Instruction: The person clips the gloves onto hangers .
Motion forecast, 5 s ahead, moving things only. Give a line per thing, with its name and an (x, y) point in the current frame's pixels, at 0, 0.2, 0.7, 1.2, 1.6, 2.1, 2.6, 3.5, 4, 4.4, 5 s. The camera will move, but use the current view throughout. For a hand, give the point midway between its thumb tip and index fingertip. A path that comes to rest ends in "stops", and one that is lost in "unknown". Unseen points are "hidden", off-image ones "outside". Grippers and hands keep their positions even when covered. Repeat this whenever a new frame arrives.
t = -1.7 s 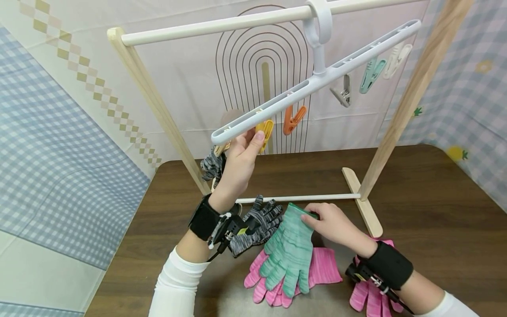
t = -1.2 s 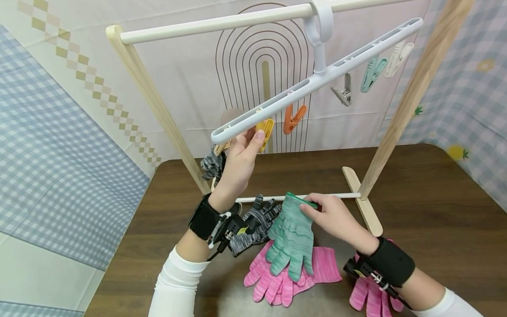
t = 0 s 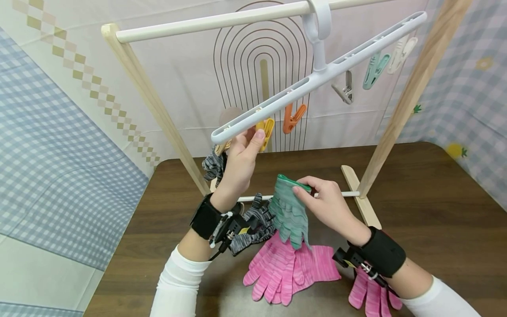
green knit glove: (291, 210) (287, 207) (282, 204) (278, 202) (275, 200) (271, 193) (269, 188) (271, 186) (272, 186) (269, 186) (267, 185)
right hand: (295, 188) (294, 187) (289, 183) (284, 181) (282, 178) (278, 171) (276, 164) (270, 153) (269, 154) (269, 160) (276, 171)

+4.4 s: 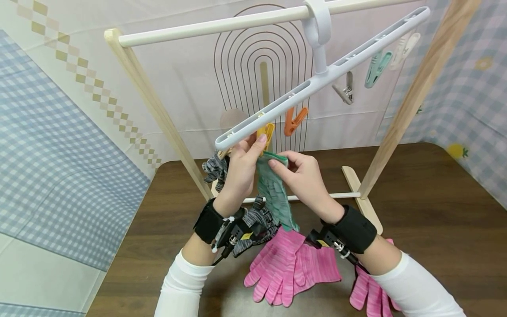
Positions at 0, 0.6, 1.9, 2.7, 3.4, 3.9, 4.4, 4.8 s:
green knit glove: (274, 190) (272, 189) (268, 191) (266, 179) stops
yellow clothespin: (267, 136) (263, 134) (258, 130) stops
left hand: (264, 128) (266, 132) (263, 152) (261, 173) (263, 188) (262, 195) (262, 198) (259, 198)
right hand: (272, 162) (279, 173) (282, 182) (285, 183) (289, 188) (294, 191) (302, 195) (305, 197)

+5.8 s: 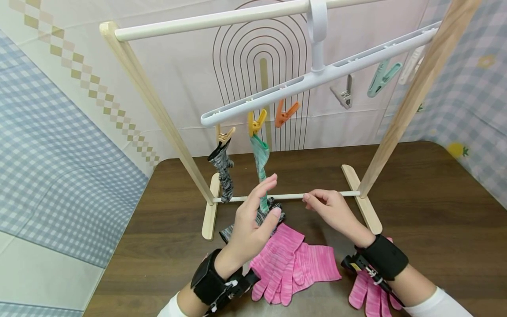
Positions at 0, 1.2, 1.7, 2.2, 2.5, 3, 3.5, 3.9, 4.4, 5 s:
left hand: (279, 196) (283, 177) (282, 168) (277, 148) (275, 141) (276, 130) (280, 123) (281, 120) (283, 118) (285, 113)
right hand: (306, 200) (305, 207) (305, 210) (307, 213) (308, 214) (310, 216) (311, 217) (312, 220) (311, 224) (312, 233)

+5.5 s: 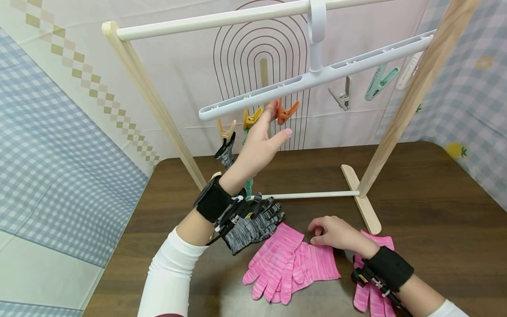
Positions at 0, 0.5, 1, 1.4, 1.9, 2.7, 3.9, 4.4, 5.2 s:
pink knit glove: (311, 265) (311, 265) (311, 265) (310, 266) (313, 262) (311, 254) (308, 231) (307, 223) (308, 210)
right hand: (311, 237) (312, 242) (315, 247) (318, 248) (317, 241) (315, 233) (314, 213) (317, 201) (316, 193)

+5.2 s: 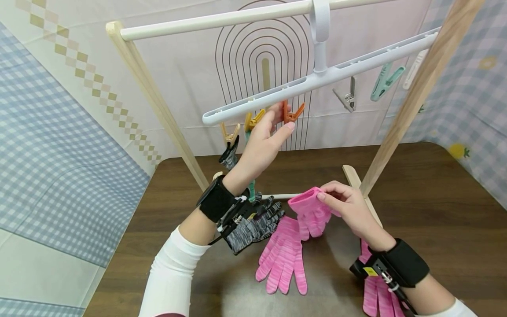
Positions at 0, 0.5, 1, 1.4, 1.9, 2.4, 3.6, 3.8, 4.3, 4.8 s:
pink knit glove: (311, 212) (310, 205) (308, 204) (305, 205) (304, 204) (303, 199) (302, 183) (301, 182) (300, 176) (296, 171)
right hand: (320, 194) (317, 188) (315, 187) (313, 188) (313, 186) (312, 181) (312, 163) (312, 160) (311, 154) (308, 150)

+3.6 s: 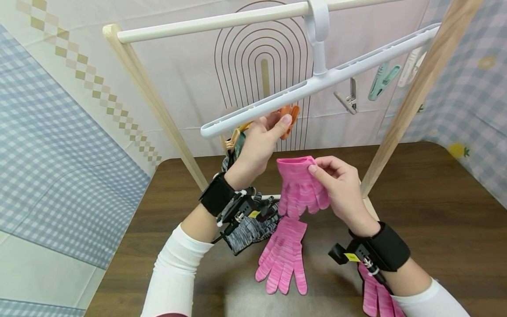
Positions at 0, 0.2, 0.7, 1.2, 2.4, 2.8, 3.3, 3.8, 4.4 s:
pink knit glove: (302, 186) (301, 184) (299, 178) (296, 174) (293, 171) (294, 170) (295, 169) (292, 168) hidden
right hand: (312, 165) (312, 163) (311, 157) (308, 152) (305, 148) stops

